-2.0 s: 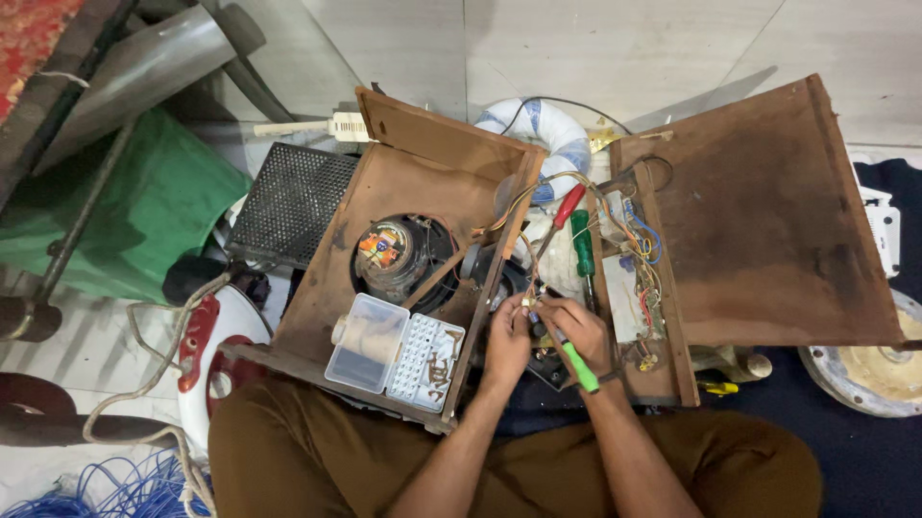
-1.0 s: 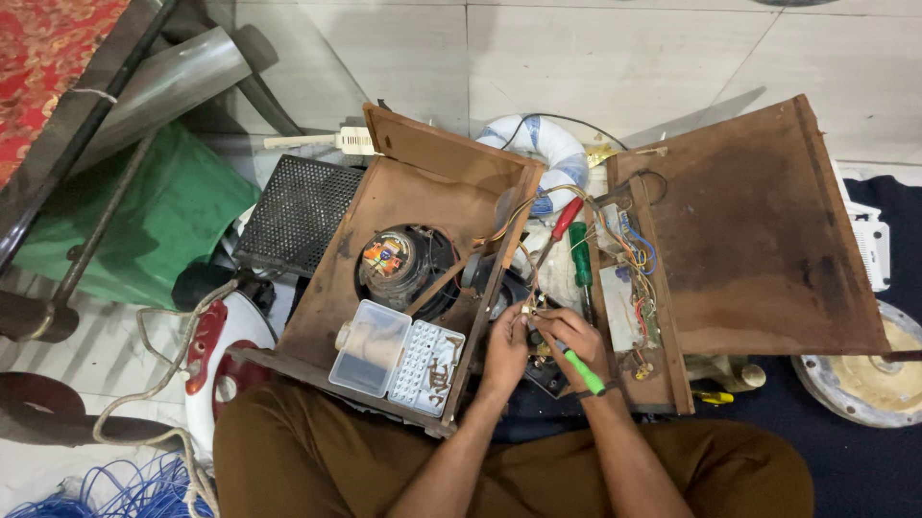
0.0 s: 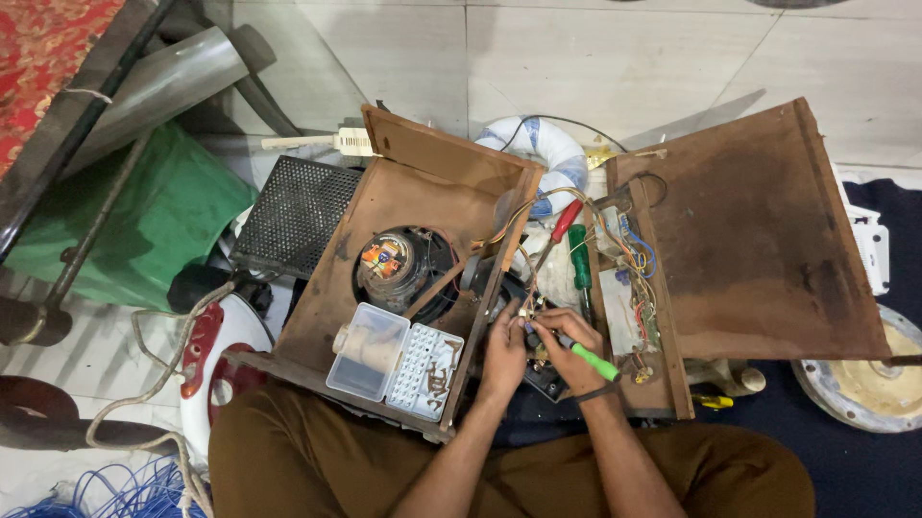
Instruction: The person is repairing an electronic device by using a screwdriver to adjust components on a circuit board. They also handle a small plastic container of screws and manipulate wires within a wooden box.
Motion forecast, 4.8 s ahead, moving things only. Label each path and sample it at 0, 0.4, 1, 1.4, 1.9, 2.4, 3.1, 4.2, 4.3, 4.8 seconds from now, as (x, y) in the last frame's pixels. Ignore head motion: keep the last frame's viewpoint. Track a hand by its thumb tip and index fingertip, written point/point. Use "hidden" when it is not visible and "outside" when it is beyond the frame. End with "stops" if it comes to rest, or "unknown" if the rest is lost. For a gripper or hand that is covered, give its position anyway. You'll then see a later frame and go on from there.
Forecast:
light green handled screwdriver: (579, 351) (570, 356) (587, 340) (595, 334) (596, 332) (584, 343) (568, 353) stops
left hand: (521, 318)/(519, 299) (521, 317)/(527, 300) (520, 319)/(524, 305) (521, 320)/(523, 306) (521, 321)/(524, 304) (521, 320)/(509, 296) (519, 321)/(499, 292) stops

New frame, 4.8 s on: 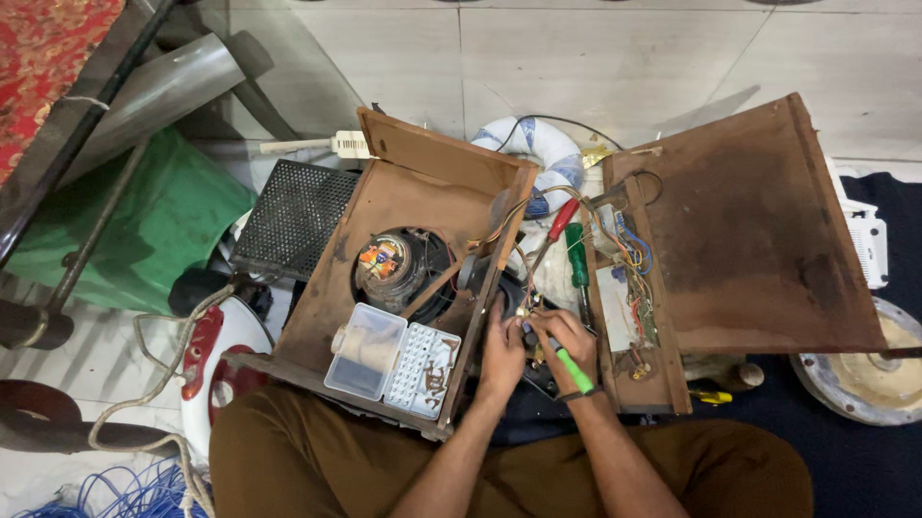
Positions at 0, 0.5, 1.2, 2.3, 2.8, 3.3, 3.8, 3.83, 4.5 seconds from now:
light green handled screwdriver: (565, 357) (586, 338) (587, 348) (573, 362) (561, 371) (572, 359) (593, 344) (594, 344) (568, 352)
left hand: (518, 322)/(501, 294) (517, 322)/(498, 296) (517, 318)/(519, 307) (520, 319)/(525, 325) (520, 320)/(526, 321) (519, 318)/(526, 318) (519, 318)/(524, 321) (519, 318)/(524, 319) (507, 315)/(513, 312)
right hand: (534, 326)/(534, 319) (538, 320)/(542, 317) (539, 328)/(541, 319) (537, 331)/(539, 325) (537, 336)/(533, 325) (537, 330)/(536, 318) (553, 314)/(546, 313) (557, 313)/(547, 313) (537, 355)/(525, 321)

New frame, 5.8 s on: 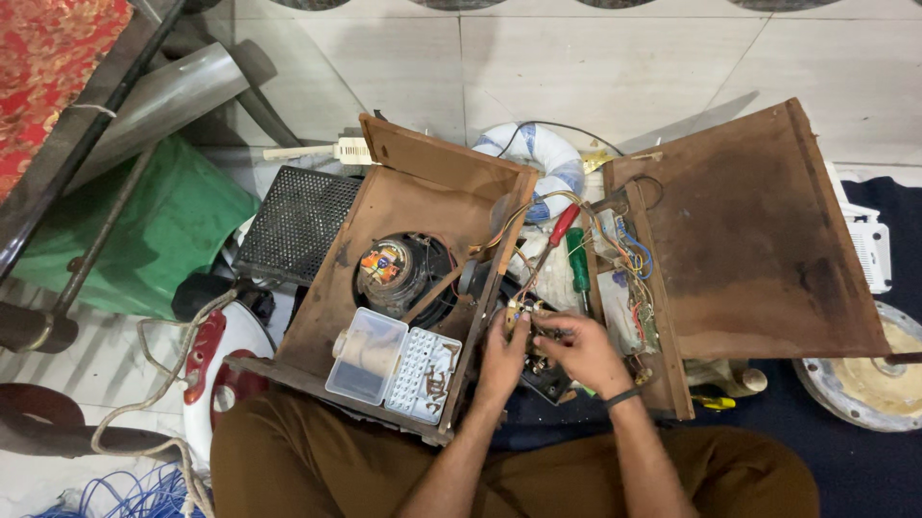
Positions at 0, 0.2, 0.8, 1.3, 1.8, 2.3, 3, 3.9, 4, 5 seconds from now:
left hand: (525, 316)/(525, 311) (525, 313)/(525, 305) (522, 315)/(523, 310) (527, 316)/(505, 297) stops

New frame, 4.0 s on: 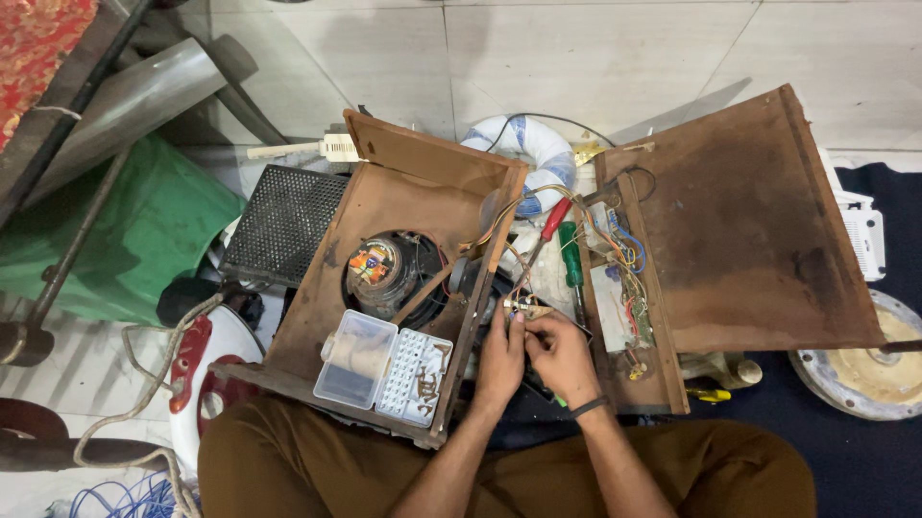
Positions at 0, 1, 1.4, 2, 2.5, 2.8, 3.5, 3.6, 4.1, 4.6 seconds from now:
light green handled screwdriver: (555, 370) (561, 369) (557, 369) (550, 369) (543, 367) (552, 358) (559, 341) (557, 341) (553, 339) (550, 338)
right hand: (525, 334)/(523, 327) (529, 340)/(531, 332) (528, 336)/(528, 333) (522, 335)/(521, 332) (523, 333)/(519, 329) (530, 328)/(529, 315) (530, 314)/(528, 298) (529, 315)/(527, 297) (527, 316)/(526, 306) (528, 316)/(529, 312)

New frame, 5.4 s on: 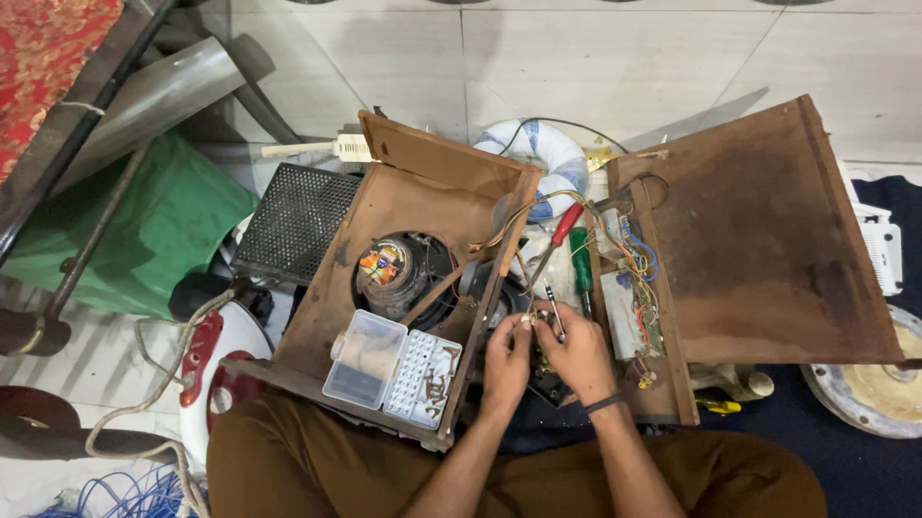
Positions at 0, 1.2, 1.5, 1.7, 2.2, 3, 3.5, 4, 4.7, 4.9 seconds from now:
light green handled screwdriver: (563, 342) (561, 341) (558, 341) (557, 342) (574, 337) (563, 334) (556, 324) (559, 326) (561, 328) (564, 333)
right hand: (540, 323)/(542, 308) (535, 321)/(543, 325) (534, 322)/(541, 326) (533, 324)/(543, 329) (545, 312)/(546, 302) (546, 317)/(547, 312) (544, 316)/(546, 316) (545, 316)/(547, 316) (546, 315)/(549, 307) (546, 314)/(547, 308)

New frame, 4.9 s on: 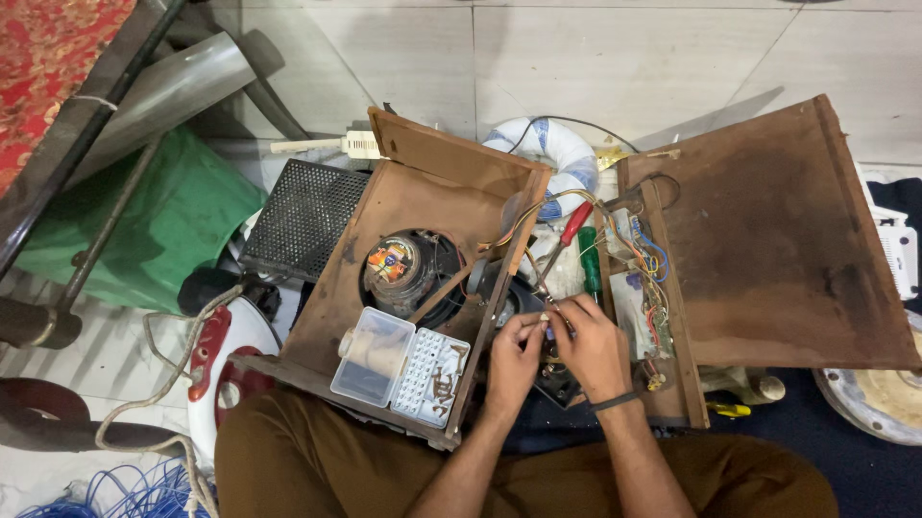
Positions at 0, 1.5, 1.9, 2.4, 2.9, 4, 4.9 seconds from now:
light green handled screwdriver: (571, 332) (564, 319) (579, 332) (576, 333) (575, 332) (586, 321) (581, 312)
left hand: (543, 326)/(544, 318) (544, 331)/(545, 312) (539, 326)/(538, 311) (535, 324)/(539, 309) (549, 333)/(547, 312) (565, 340)/(548, 323) (545, 326)/(547, 325)
right hand: (553, 313)/(554, 307) (556, 313)/(559, 305) (553, 316)/(551, 303) (552, 314)/(551, 305) (548, 315)/(547, 304) (556, 306)/(555, 301) (581, 299)/(560, 299)

